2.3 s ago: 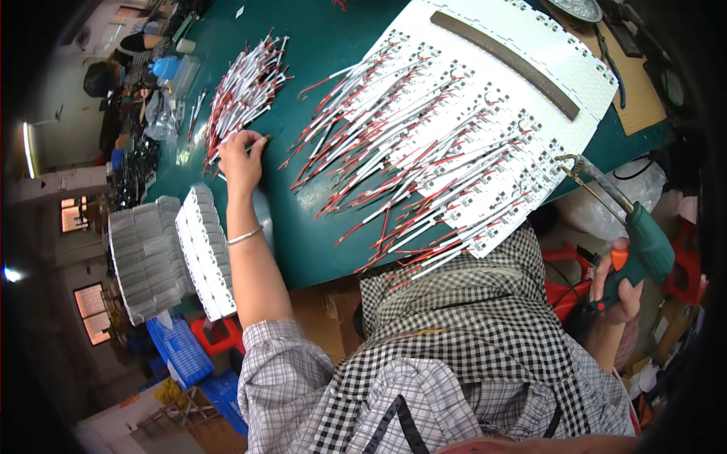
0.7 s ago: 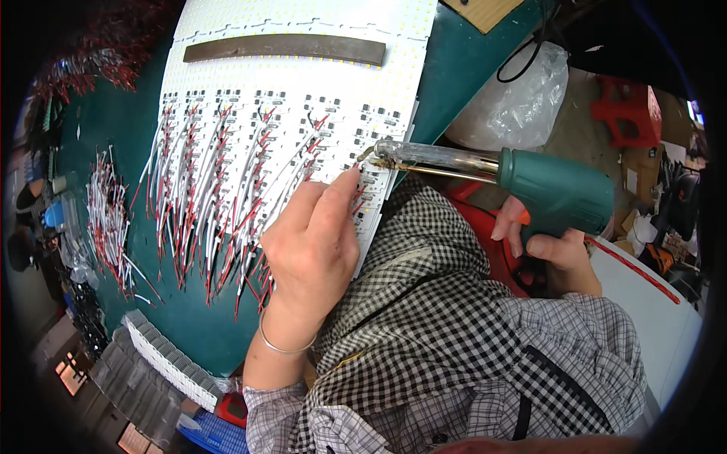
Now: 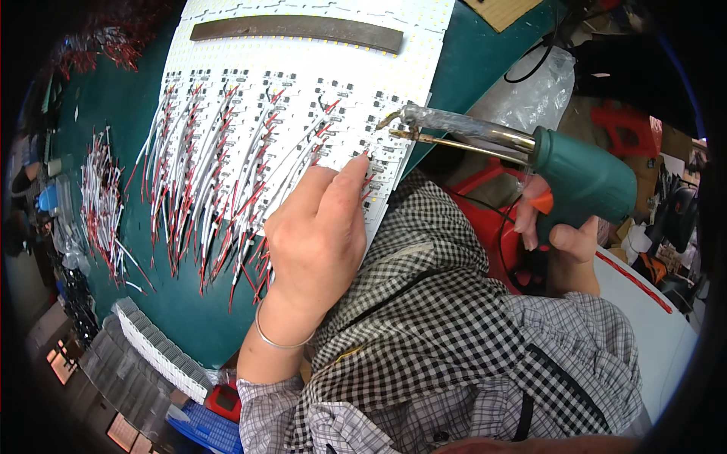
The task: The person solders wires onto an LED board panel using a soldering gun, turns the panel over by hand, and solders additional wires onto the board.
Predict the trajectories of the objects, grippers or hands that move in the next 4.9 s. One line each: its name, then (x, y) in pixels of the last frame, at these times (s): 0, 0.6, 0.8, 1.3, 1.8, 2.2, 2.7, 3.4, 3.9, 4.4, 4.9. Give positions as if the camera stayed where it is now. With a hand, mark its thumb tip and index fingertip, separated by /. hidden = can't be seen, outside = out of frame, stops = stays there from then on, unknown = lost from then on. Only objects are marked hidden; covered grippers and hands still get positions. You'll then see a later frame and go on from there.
green soldering gun: (577, 175) (549, 184) (548, 186) (572, 178) (566, 191) (554, 198) (581, 179) (581, 143) (588, 158) (585, 186) (563, 186)
red and white wire lead: hidden hidden hidden hidden hidden hidden hidden (118, 244) (135, 211) (373, 147) (373, 141)
left hand: (348, 181)/(363, 161) (347, 190)/(368, 160) (346, 189)/(364, 157) (343, 186)/(362, 158) (349, 184)/(369, 160) (353, 188)/(370, 160) (358, 194)/(366, 160) (121, 233)/(116, 239) (139, 222)/(129, 207) (339, 176)/(363, 145) (342, 172)/(366, 143)
right hand: (554, 238)/(536, 176) (530, 246)/(516, 201) (531, 247)/(517, 206) (555, 245)/(537, 183) (549, 253)/(530, 191) (533, 256)/(519, 223) (557, 243)/(537, 179) (567, 211)/(537, 151) (567, 225)/(537, 161) (558, 249)/(545, 183) (544, 251)/(520, 195)

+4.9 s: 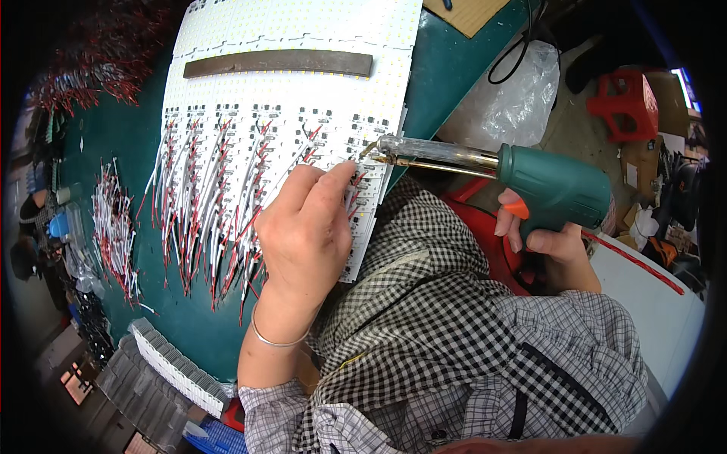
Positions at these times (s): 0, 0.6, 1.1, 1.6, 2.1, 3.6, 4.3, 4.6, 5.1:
green soldering gun: (548, 184) (530, 180) (559, 166) (560, 180) (551, 186) (578, 150) (560, 132) (557, 140) (557, 161)
red and white wire lead: hidden hidden hidden hidden hidden hidden hidden (137, 274) (254, 180)
left hand: (331, 192)/(348, 165) (340, 184)/(349, 165) (340, 184)/(350, 164) (345, 181)/(353, 166) (342, 189)/(359, 161) (315, 276)/(316, 260) (159, 303)/(154, 299) (143, 273)/(141, 272) (238, 209)/(244, 186)
right hand: (533, 250)/(504, 197) (517, 244)/(505, 203) (543, 230)/(521, 168) (544, 242)/(525, 186) (529, 243)/(519, 207) (559, 215)/(527, 160) (549, 199)/(521, 144) (546, 204)/(521, 148) (543, 222)/(518, 166)

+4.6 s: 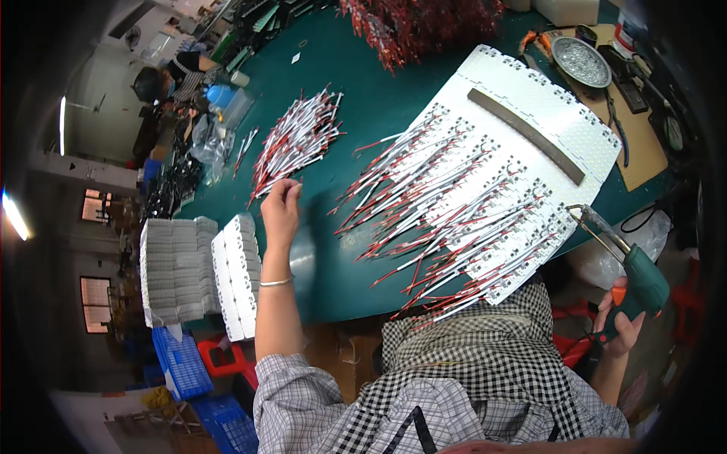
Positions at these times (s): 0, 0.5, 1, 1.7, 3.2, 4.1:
green soldering gun: (643, 277) (638, 289) (642, 292) (627, 288) (632, 299) (676, 260)
red and white wire lead: (291, 184) (498, 194) (547, 216) (551, 217) stops
left hand: (297, 188)/(296, 185) (474, 203)/(498, 193) (523, 220)/(546, 213) (525, 228)/(551, 215) (536, 228)/(554, 219) (534, 230)/(551, 223)
right hand: (620, 316)/(621, 276) (614, 325)/(616, 284) (616, 331)/(622, 290) (603, 327)/(605, 295) (608, 328)/(608, 301) (673, 292)/(655, 245)

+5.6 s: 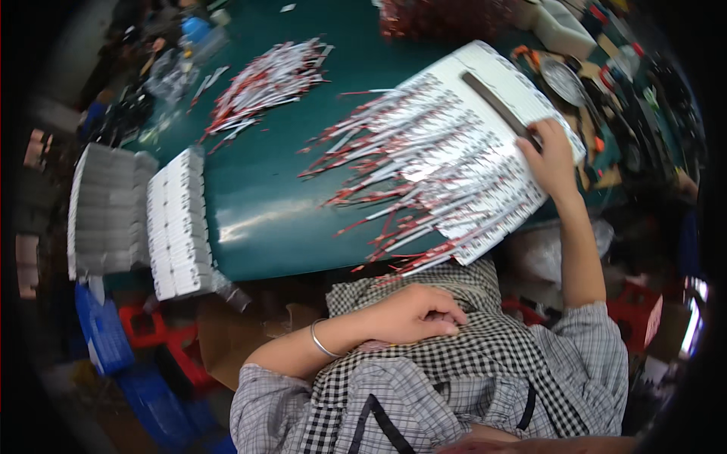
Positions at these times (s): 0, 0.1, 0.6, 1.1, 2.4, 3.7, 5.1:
flat dark metal bar: (500, 109) (498, 105) (599, 157) (599, 149) hidden (610, 170) (610, 170)
stack of white LED board panels: (468, 150) (468, 150) (468, 150) (472, 141) (457, 155) (429, 190) (434, 200)
left hand: (451, 324)/(462, 303) (453, 312)/(463, 288) (450, 281)/(463, 259) (447, 281)/(459, 261) (385, 282)/(362, 223) (362, 151)/(339, 105) (339, 273)/(330, 240)
right hand: (521, 143)/(531, 131) (519, 138)/(528, 130) (591, 191)/(597, 193) (584, 155)/(597, 139) (415, 86)/(440, 82) (486, 137)/(513, 138) (529, 256)/(541, 235)

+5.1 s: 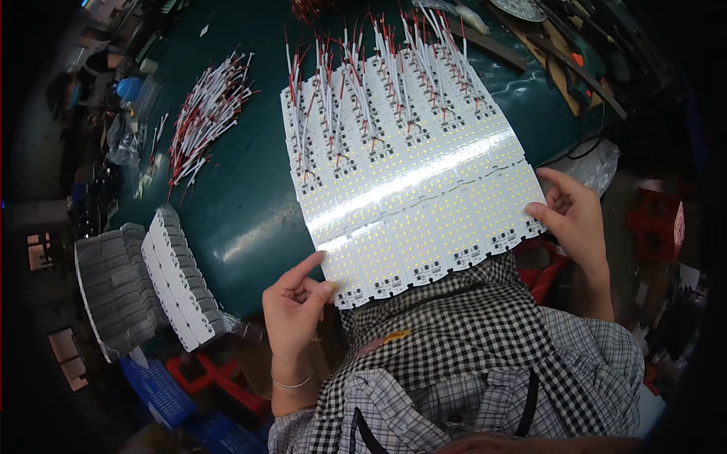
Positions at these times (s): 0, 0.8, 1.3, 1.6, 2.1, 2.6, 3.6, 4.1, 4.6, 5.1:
stack of white LED board panels: (407, 176) (405, 167) (404, 172) (403, 172) (408, 173) (417, 164) (404, 159) (402, 161) (389, 147) (395, 147)
left hand: (332, 284)/(314, 253) (324, 261)/(298, 220) (326, 266)/(297, 228) (320, 268)/(294, 232) (314, 267)/(283, 226) (311, 249)/(283, 205) (320, 251)/(292, 215) (318, 250)/(302, 218) (306, 221)/(287, 190) (311, 224)/(292, 195)
right hand: (528, 209)/(535, 180) (515, 173)/(519, 148) (516, 183)/(521, 156) (515, 180)/(522, 154) (523, 178)/(531, 168) (527, 181)/(533, 166) (508, 167)/(516, 143) (515, 153)/(520, 151) (499, 132)/(502, 128) (501, 141)/(509, 135)

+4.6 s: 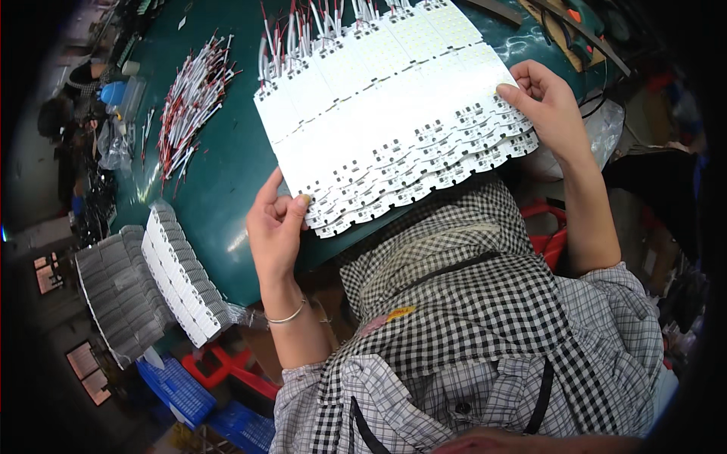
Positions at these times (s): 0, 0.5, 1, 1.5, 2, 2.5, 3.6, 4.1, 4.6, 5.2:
stack of white LED board panels: (386, 108) (392, 108) (401, 105) (394, 92) (389, 101) (391, 94) (390, 87) (379, 94) (379, 91) (391, 87)
left hand: (303, 195)/(281, 164) (310, 198)/(287, 170) (304, 215)/(276, 183) (292, 193)/(264, 162) (300, 197)/(273, 169) (316, 202)/(284, 171) (296, 166)/(271, 134) (290, 178)/(266, 146) (290, 179)/(265, 149) (284, 178)/(266, 154)
right hand: (504, 87)/(506, 83) (506, 97)/(514, 91) (503, 96)/(522, 93) (486, 72)/(500, 74) (488, 84)/(507, 81) (502, 74)/(519, 81) (500, 75)/(515, 82) (493, 80)/(509, 85) (490, 77)/(508, 83) (496, 67)/(500, 79)

